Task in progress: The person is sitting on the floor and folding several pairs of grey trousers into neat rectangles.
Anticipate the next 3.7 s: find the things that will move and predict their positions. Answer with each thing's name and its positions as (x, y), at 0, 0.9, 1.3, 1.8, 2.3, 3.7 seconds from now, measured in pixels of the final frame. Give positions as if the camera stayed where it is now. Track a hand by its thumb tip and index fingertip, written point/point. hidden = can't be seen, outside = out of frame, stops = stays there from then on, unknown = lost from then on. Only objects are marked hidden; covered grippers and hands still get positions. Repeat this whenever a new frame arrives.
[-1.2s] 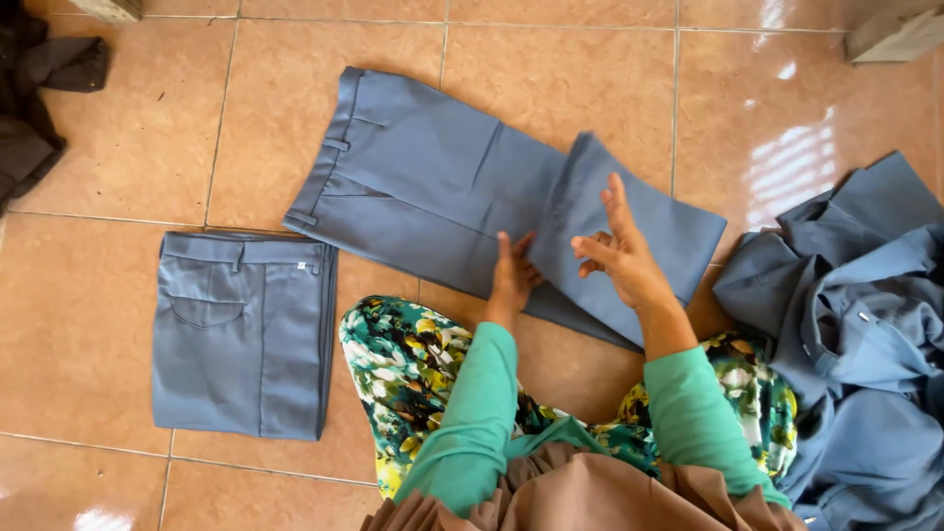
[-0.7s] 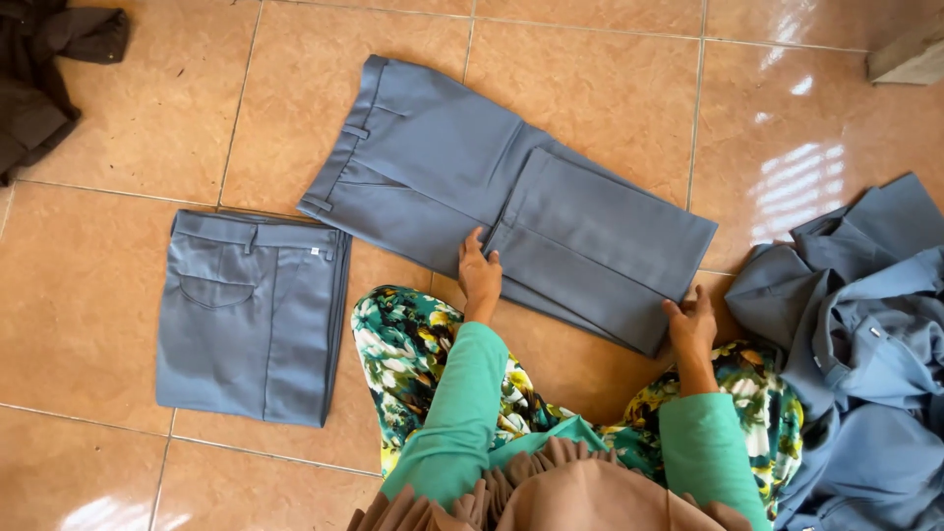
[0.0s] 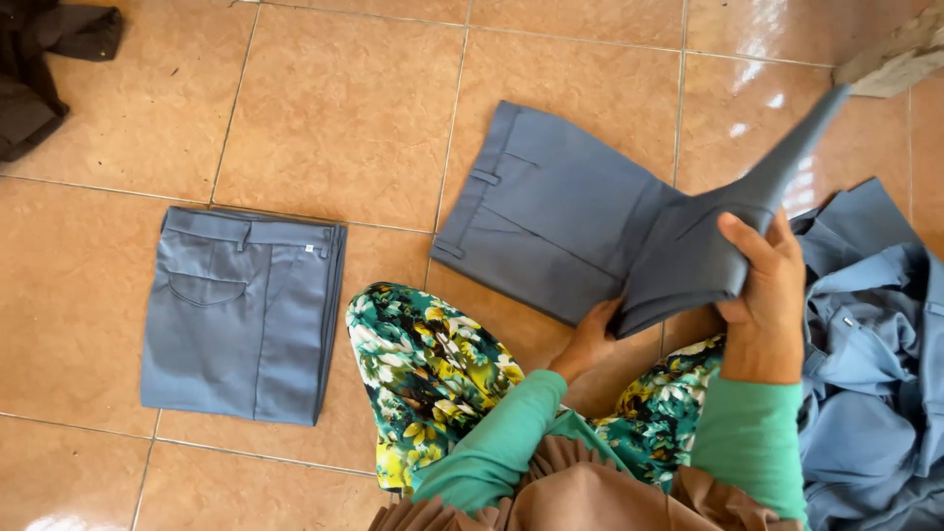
grey trousers: (619, 229) (606, 237) (586, 243) (573, 243) (508, 241) (548, 255)
left hand: (616, 333)/(621, 299) (516, 260)/(505, 246) (499, 290)/(484, 277) (512, 288)/(474, 276) (467, 255)/(474, 237) (487, 289)/(479, 266)
right hand: (724, 227)/(737, 189) (589, 305)/(603, 262) (601, 318)/(618, 276) (581, 322)/(609, 275) (576, 329)/(553, 286) (644, 233)/(644, 229)

